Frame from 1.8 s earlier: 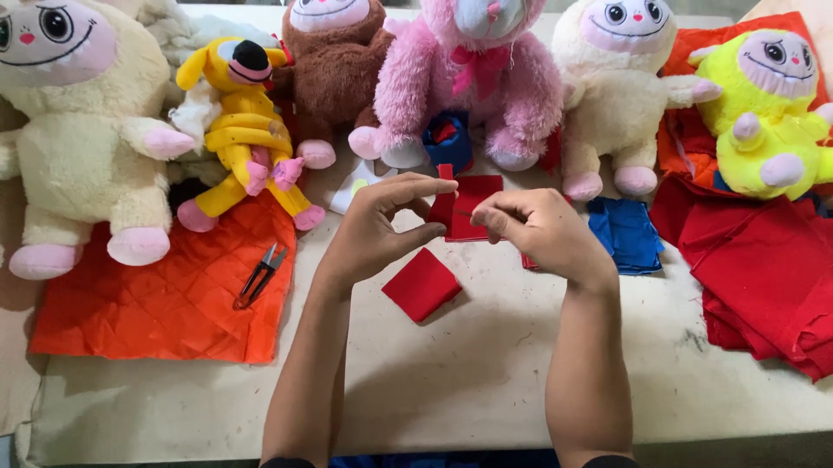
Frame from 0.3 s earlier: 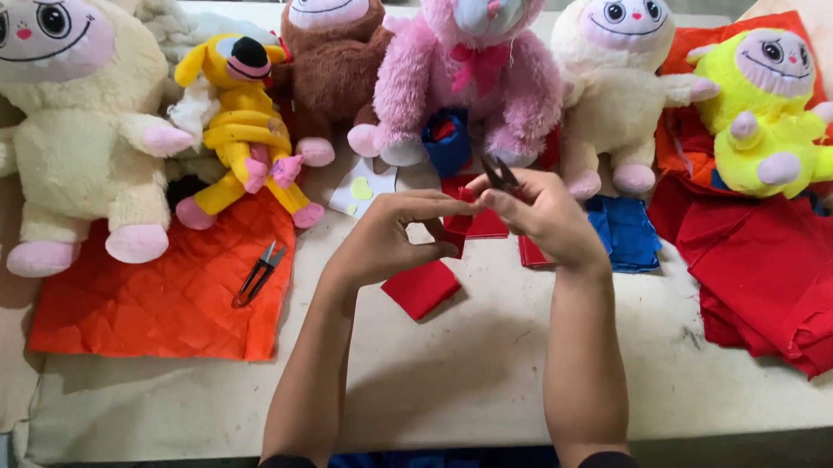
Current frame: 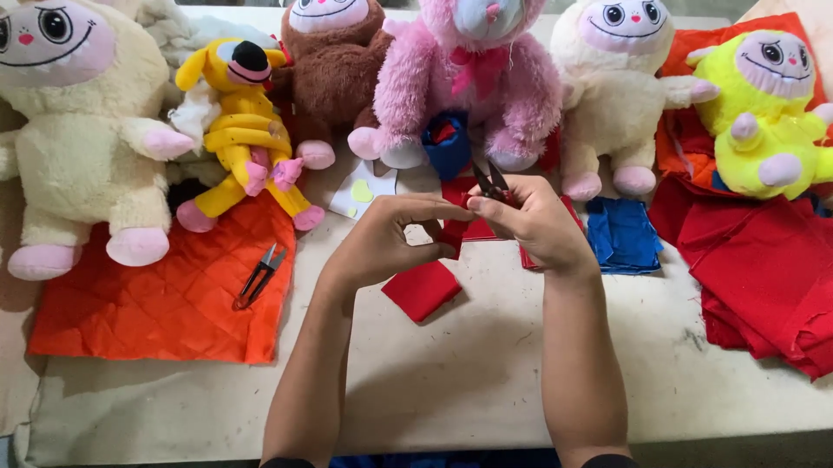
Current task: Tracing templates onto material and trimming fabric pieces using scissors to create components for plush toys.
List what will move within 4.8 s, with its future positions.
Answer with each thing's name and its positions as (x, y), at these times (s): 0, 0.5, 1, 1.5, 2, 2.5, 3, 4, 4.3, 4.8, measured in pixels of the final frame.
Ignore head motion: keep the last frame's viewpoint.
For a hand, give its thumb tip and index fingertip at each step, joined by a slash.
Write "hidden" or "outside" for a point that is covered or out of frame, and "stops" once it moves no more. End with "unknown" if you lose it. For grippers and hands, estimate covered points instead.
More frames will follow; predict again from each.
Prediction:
thread snips with red and green handle: (496, 187) (480, 205) (473, 197) (471, 188) (473, 166) (474, 145) (475, 127) (491, 206) (518, 179) (525, 168)
small red fabric scrap: (454, 230) (448, 213) (448, 215) (449, 200) (444, 133) (446, 131) hidden hidden hidden hidden
red vest-shaped fabric piece: (422, 290) (422, 290) (422, 290) (422, 290) (422, 290) (422, 290) (422, 289) (454, 237) (458, 215) (458, 202)
left hand: (455, 254)/(476, 209) (448, 219)/(455, 187) (442, 209)/(443, 171) (440, 214)/(430, 152) (414, 205)/(412, 159) (409, 202)/(406, 167) (432, 273)/(430, 244) (448, 218)/(451, 203) (456, 209)/(454, 186) (455, 200)/(452, 177)
right hand: (465, 201)/(468, 210) (459, 211)/(459, 220) (460, 198)/(458, 199) (456, 200)/(450, 192) (447, 128)/(439, 124) (449, 130)/(436, 121) (458, 131)/(446, 118) (467, 231)/(460, 211) (483, 194)/(485, 180) (482, 187)/(491, 159)

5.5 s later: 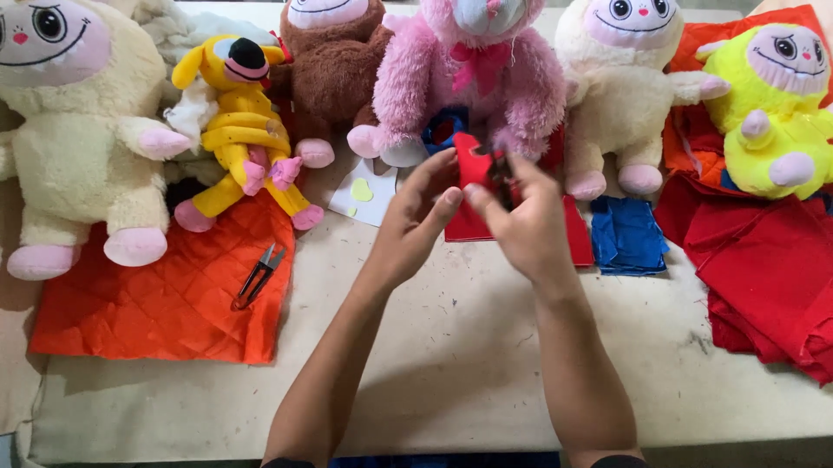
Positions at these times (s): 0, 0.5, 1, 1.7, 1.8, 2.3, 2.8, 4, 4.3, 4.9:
thread snips with red and green handle: (502, 179) (540, 165) (566, 155) (540, 163) (536, 166) (593, 190) (588, 201) (596, 187) (532, 194) (489, 202)
red vest-shaped fabric piece: (474, 166) (451, 186) (525, 149) (470, 199) (471, 205) (562, 227) (559, 231) (545, 241) stops
left hand: (465, 189)/(463, 147) (428, 167)/(448, 177) (459, 187)/(459, 156) (465, 192)/(469, 178) (469, 199)/(474, 183) (490, 266)/(497, 233) (477, 281)/(481, 248) (400, 231)/(389, 212) (383, 198)/(353, 165) (461, 241)/(458, 210)
right hand: (463, 187)/(473, 177) (493, 165)/(490, 151) (533, 161)/(549, 160) (489, 169)/(493, 156) (495, 183)/(499, 169) (580, 209)/(587, 204) (584, 219)/(589, 215) (569, 213)/(595, 210) (517, 209)/(533, 199) (486, 214)/(487, 210)

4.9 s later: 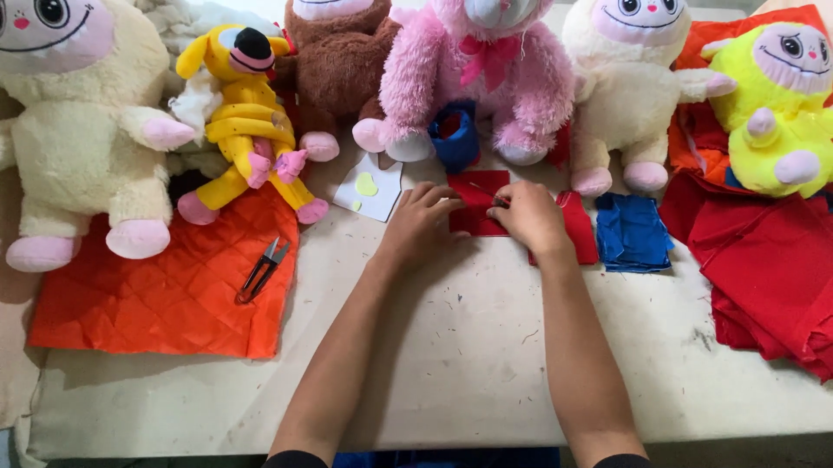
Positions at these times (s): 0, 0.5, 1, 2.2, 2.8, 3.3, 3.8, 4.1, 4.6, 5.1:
thread snips with red and green handle: (495, 199) (500, 210) (507, 206) hidden (475, 263) (473, 270) (484, 262) (490, 257) (501, 250) (495, 254)
red fabric square: (478, 204) (474, 237) (450, 281) (437, 288) (437, 288) (448, 274) stops
white vest-shaped template: (368, 187) (368, 187) (368, 187) (400, 196) (453, 277) stops
left hand: (466, 238)/(465, 207) (447, 225)/(458, 218) (414, 270)/(432, 264) (367, 195)/(370, 176) (441, 236)/(441, 222) (430, 293)/(430, 275) (426, 293)/(436, 269) stops
right hand: (492, 212)/(492, 207) (493, 223)/(489, 213) (497, 216)/(497, 205) (404, 190)/(424, 172) (457, 276)/(483, 242) (461, 281)/(461, 257) (471, 274)/(468, 245) (473, 268)/(470, 244) (486, 251)/(473, 237) (483, 257)/(472, 245)

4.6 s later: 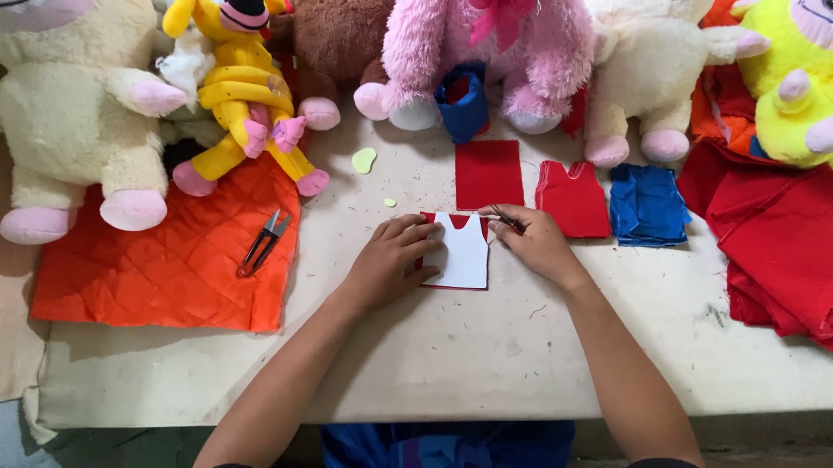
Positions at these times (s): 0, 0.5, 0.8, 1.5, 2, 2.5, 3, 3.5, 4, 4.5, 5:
thread snips with red and green handle: (509, 222) (502, 227) (501, 229) (502, 227) (498, 227) (506, 224) (513, 224) (511, 224) (506, 226) (494, 231) (497, 226)
right hand: (493, 224)/(479, 209) (489, 229)/(479, 218) (490, 232)/(479, 227) (489, 229)/(481, 234) (483, 235)/(479, 216) (485, 233)/(484, 206) (490, 227)/(483, 211) (496, 226)/(488, 213) (487, 231)/(482, 219) (476, 246)/(478, 232) (480, 240)/(478, 222)

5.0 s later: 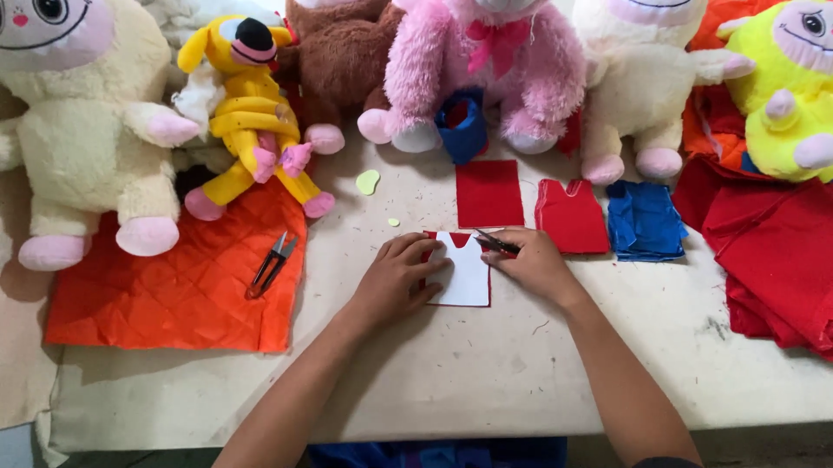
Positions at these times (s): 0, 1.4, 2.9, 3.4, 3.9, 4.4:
thread snips with red and green handle: (498, 244) (501, 255) (507, 260) (512, 259) (504, 266) (507, 266)
left hand: (435, 285)/(448, 263) (435, 284)/(449, 264) (437, 286)/(450, 264) (437, 287)/(450, 265) (436, 285)/(449, 265) (440, 289)/(464, 270)

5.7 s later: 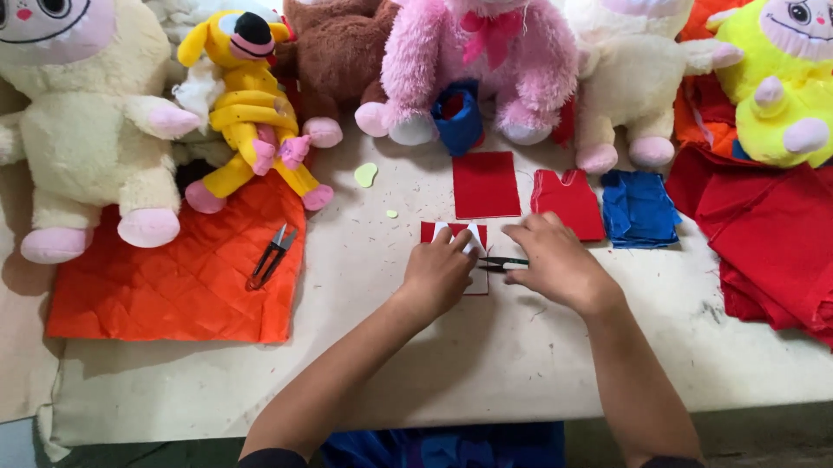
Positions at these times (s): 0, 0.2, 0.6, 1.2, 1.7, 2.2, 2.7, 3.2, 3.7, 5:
thread snips with red and green handle: (505, 263) (521, 272) stops
red fabric square: (452, 252) (451, 253) (431, 235) (454, 252) stops
large pale yellow chalk piece: (366, 174) (366, 174) (376, 182) (513, 264) (497, 242) (490, 245) (481, 230) (479, 222) (476, 214) (455, 231)
right hand: (508, 280)/(505, 236) (442, 199)/(440, 187) (371, 195)/(376, 174) (504, 271)/(505, 263) (496, 238)/(502, 257) (490, 240)/(503, 256) (481, 223)/(495, 238) (478, 216)/(493, 231) (478, 211)/(485, 228) (456, 222)/(467, 238)

